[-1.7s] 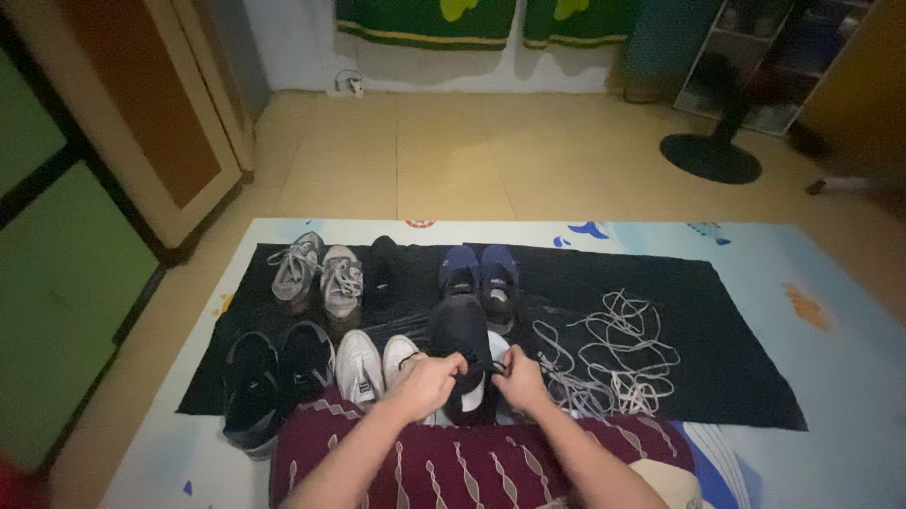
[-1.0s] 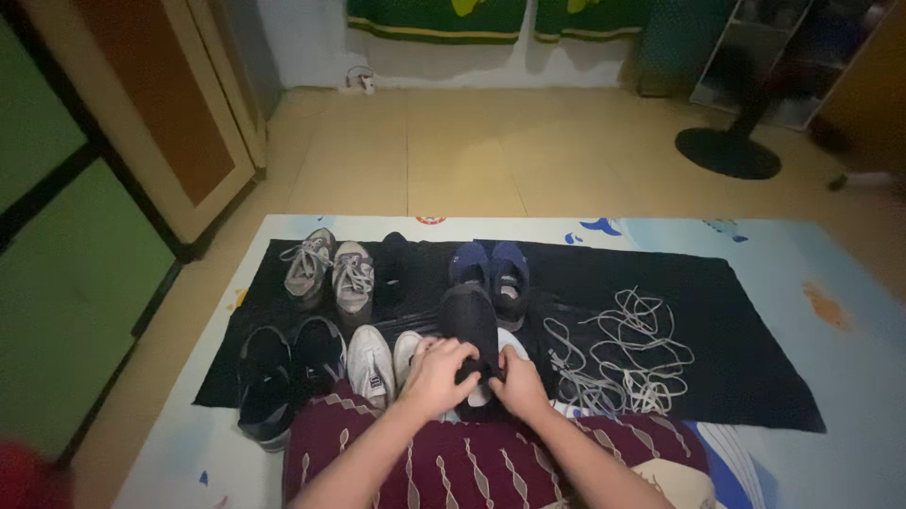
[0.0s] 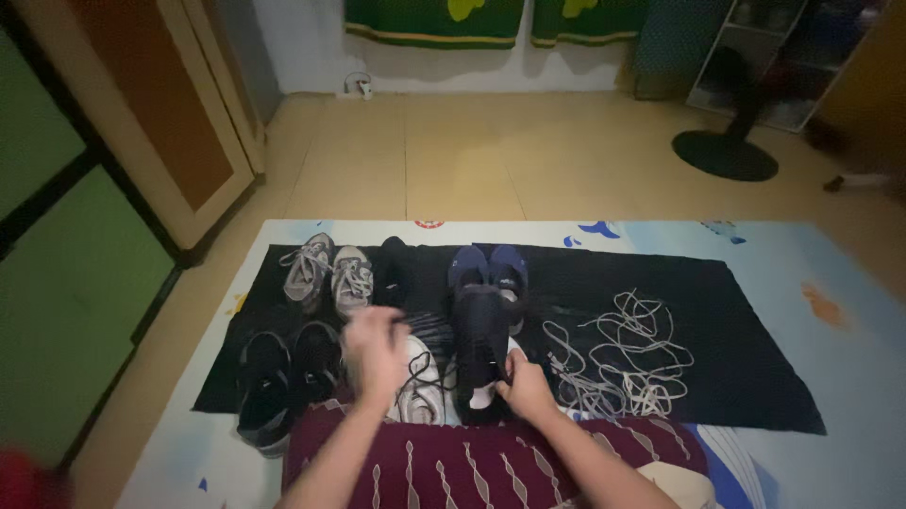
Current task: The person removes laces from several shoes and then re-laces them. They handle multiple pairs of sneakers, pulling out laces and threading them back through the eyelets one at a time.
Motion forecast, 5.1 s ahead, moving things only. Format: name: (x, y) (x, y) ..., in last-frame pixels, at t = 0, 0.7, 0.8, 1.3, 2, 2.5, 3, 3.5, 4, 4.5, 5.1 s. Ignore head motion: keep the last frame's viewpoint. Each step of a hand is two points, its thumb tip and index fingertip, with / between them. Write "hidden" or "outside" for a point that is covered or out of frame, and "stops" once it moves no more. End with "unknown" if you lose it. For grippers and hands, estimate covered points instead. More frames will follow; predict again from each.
black sneaker: (480, 349) (494, 353) (493, 349) (488, 342) (479, 360) (497, 359) (486, 358) (485, 357) (479, 354) (480, 345) (477, 354)
black shoelace: (422, 361) (449, 366) (447, 371) (447, 371) (482, 357) (488, 372) (492, 363) (492, 355) (541, 339) (476, 370) (512, 362)
left hand: (401, 334)/(394, 323) (426, 337)/(417, 326) (427, 336)/(401, 320) (472, 382)/(464, 361) (460, 385)/(451, 387) (464, 381)/(458, 375) (460, 380)/(459, 361) (461, 380)/(457, 374) (462, 378)/(456, 378) (468, 385)/(457, 388) (469, 381)/(458, 381)
right hand: (499, 386)/(512, 369) (506, 387)/(515, 366) (506, 387)/(514, 364) (505, 384)/(487, 354) (504, 337)/(510, 349) (495, 387)/(498, 383) (500, 356)/(509, 360) (495, 353)/(497, 354) (564, 310)/(560, 310) (473, 388)/(478, 383) (510, 368)/(525, 357)

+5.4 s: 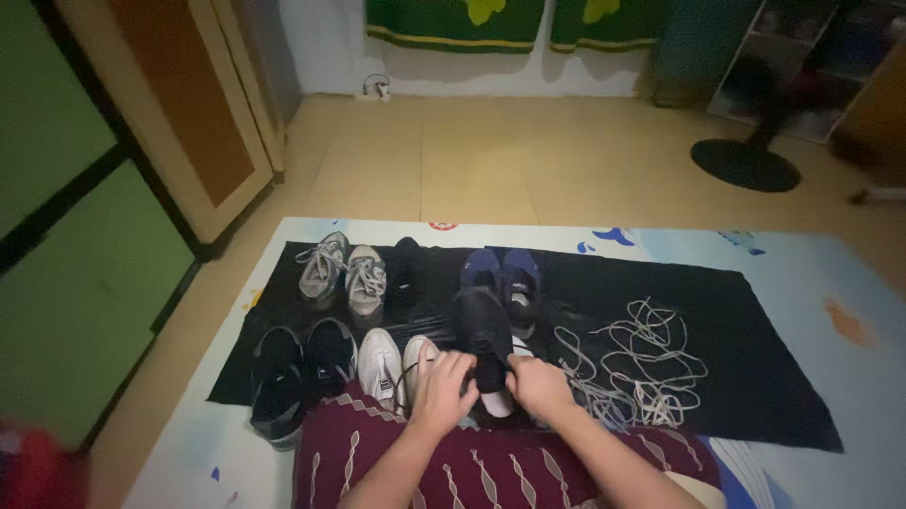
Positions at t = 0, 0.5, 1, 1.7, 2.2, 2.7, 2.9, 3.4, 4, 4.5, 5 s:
black sneaker: (486, 346) (478, 349) (479, 344) (482, 350) (485, 348) (507, 348) (501, 347) (493, 351) (518, 354) (508, 353) (502, 361)
black shoelace: (487, 353) (471, 361) (477, 364) (465, 343) (478, 354) (426, 360) (436, 368) (475, 344) (445, 361) (419, 369) (511, 343)
left hand: (472, 382)/(474, 365) (459, 386)/(472, 369) (486, 384)/(478, 369) (460, 346)/(453, 334) (485, 371)/(483, 355) (396, 312)/(393, 315) (417, 319)/(403, 302) (481, 361)/(478, 354) (428, 338)/(404, 315) (490, 372)/(483, 362) (473, 378)/(466, 362)
right hand: (506, 374)/(513, 368) (506, 370)/(509, 367) (500, 378)/(505, 373) (505, 374)/(507, 365) (506, 377)/(510, 371) (529, 369)/(534, 362) (521, 370)/(527, 361) (517, 376)/(520, 365) (536, 375)/(541, 362) (520, 387)/(513, 343) (530, 340)/(528, 345)

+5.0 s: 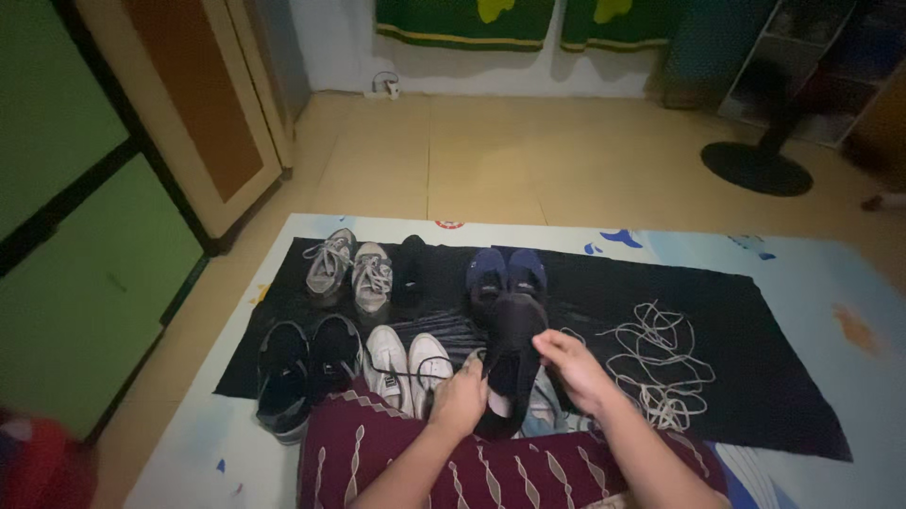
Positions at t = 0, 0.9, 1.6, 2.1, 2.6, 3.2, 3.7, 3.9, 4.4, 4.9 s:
black sneaker: (511, 362) (499, 362) (494, 359) (498, 359) (502, 361) (508, 366) (503, 365) (499, 360) (512, 351) (511, 317)
black shoelace: (521, 344) (537, 346) (579, 323) (657, 271) (517, 359) (585, 328) (571, 348) (679, 284) (632, 345) (620, 308)
left hand: (482, 378)/(475, 362) (479, 381)/(473, 375) (473, 382)/(464, 375) (477, 383)/(471, 378) (480, 385)/(474, 379) (481, 386)/(473, 378) (478, 386)/(471, 378) (480, 380)/(472, 374) (493, 357)/(485, 350) (494, 320)/(486, 319)
right hand: (540, 342)/(538, 346) (523, 358)/(542, 336) (613, 291)/(609, 295) (678, 248)/(675, 254) (509, 369)/(524, 368) (607, 288)/(600, 302) (582, 328)/(580, 336) (685, 270)/(677, 277) (626, 348)/(628, 350) (619, 307)/(623, 301)

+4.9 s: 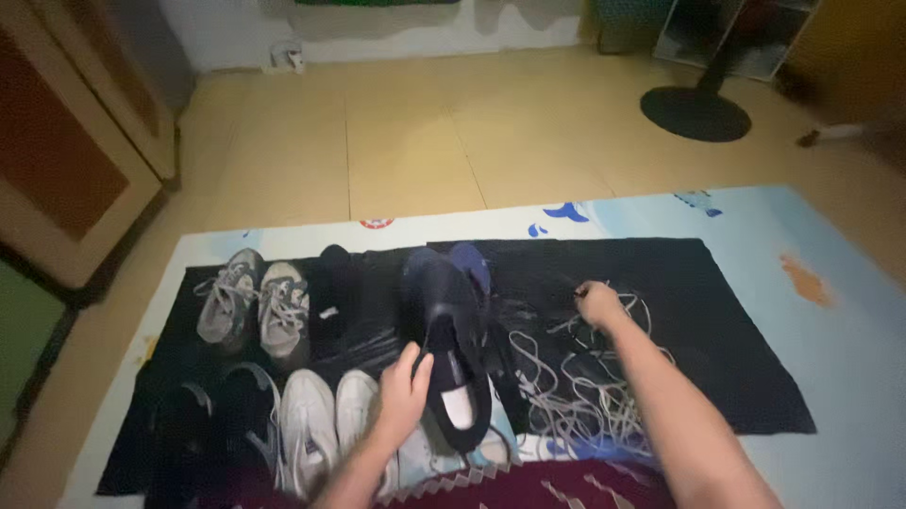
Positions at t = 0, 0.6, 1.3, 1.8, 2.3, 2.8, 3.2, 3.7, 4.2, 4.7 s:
black sneaker: (447, 349) (421, 356) (373, 312) stops
black sneaker: (334, 293) (334, 293) (334, 293) (332, 297) (377, 280) (450, 350) (430, 377) (450, 382) (443, 382) (431, 379)
black shoelace: (573, 301) (543, 312) stops
black shoelace: hidden hidden hidden hidden outside outside outside outside (396, 508) (404, 461)
left hand: (429, 357)/(420, 355) (407, 359)/(401, 360) (341, 345)/(322, 312) (328, 335)/(327, 320) (359, 350)/(363, 336) (416, 473)/(417, 454) (426, 455)/(415, 439) (193, 374)/(234, 382) (433, 461)/(430, 435) (439, 446)/(437, 439)
right hand: (572, 296)/(576, 288) (451, 402)/(459, 381) (396, 340)/(399, 330) (387, 372)/(391, 336) (412, 342)/(427, 319) (459, 410)/(470, 362) (470, 451)/(469, 399) (468, 456)/(479, 402) (463, 461)/(469, 410) (462, 468)/(466, 414)

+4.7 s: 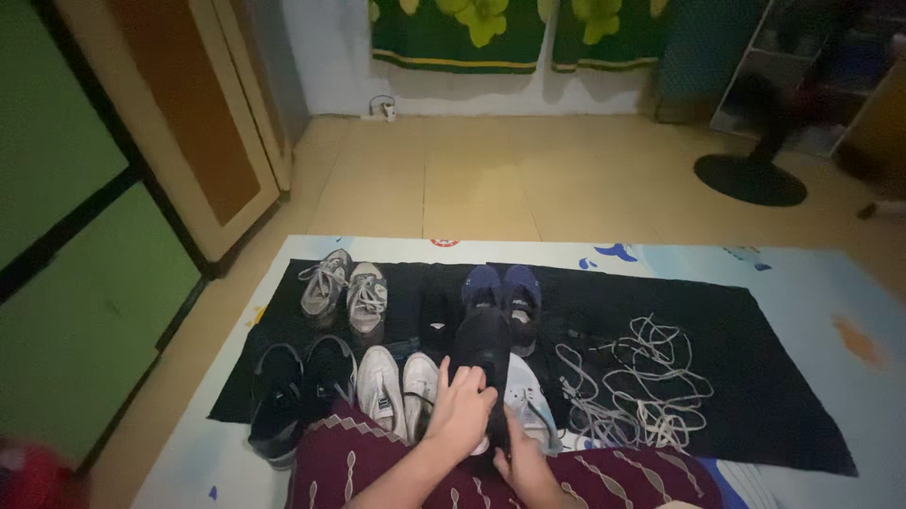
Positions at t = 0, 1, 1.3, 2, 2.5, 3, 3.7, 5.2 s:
black sneaker: (481, 372) (491, 385) (491, 374) (507, 391) (507, 390) (508, 393) (487, 377) (459, 379)
black shoelace: (481, 370) (473, 329) (489, 377) (538, 374) (513, 364) (513, 373) (478, 357) (405, 368)
left hand: (491, 410)/(490, 404) (480, 331)/(472, 320) (484, 408)/(485, 382) (486, 406)/(485, 382) (484, 400)/(498, 376) (478, 405)/(488, 372) (466, 385)/(472, 379) (360, 344)/(375, 346)
right hand: (502, 453)/(510, 404) (510, 425)/(508, 401) (514, 432)/(514, 426) (555, 371)/(558, 381) (519, 375)/(525, 363) (526, 389)/(520, 385) (507, 388)/(508, 360) (490, 400)/(491, 361)

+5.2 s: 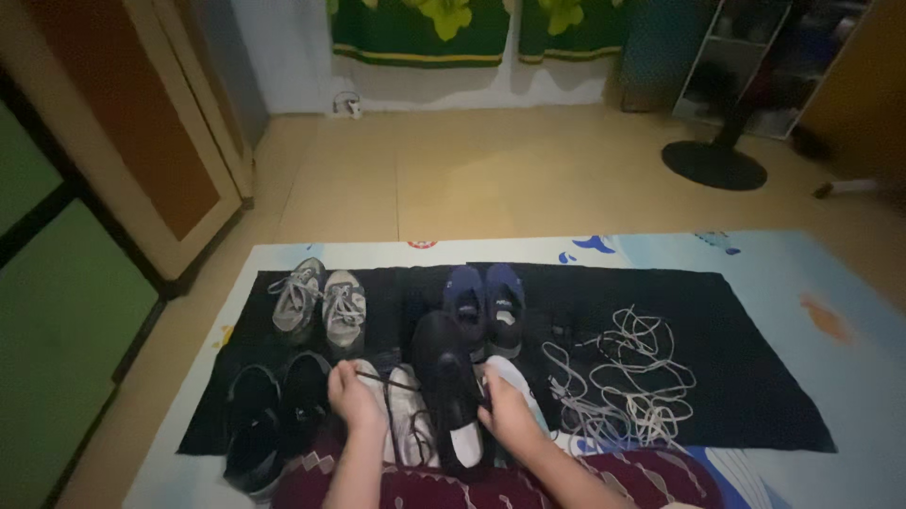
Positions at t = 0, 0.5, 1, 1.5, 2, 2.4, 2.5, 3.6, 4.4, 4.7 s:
black sneaker: (450, 392) (462, 382) (476, 393) (468, 393) (479, 392) (463, 398) (473, 399) (461, 406) (463, 407) (471, 407)
black shoelace: (394, 390) (458, 392) (487, 367) (486, 355) (532, 350) (538, 354) (551, 352) (482, 386) (455, 396) (444, 400)
left hand: (343, 361)/(360, 362) (461, 410)/(450, 400) (457, 397)/(446, 407) (450, 393)/(441, 401) (460, 402)/(450, 407) (452, 400)/(445, 403) (456, 402)/(448, 404) (450, 408)/(453, 388) (444, 416)/(458, 406) (441, 412)/(441, 400)
right hand: (483, 411)/(483, 370) (485, 410)/(470, 395) (492, 367)/(500, 372) (495, 360)/(487, 346) (555, 314)/(554, 327) (566, 329)/(561, 337) (601, 307)/(590, 315) (479, 403)/(492, 383) (497, 400)/(498, 384) (497, 404)/(498, 386)

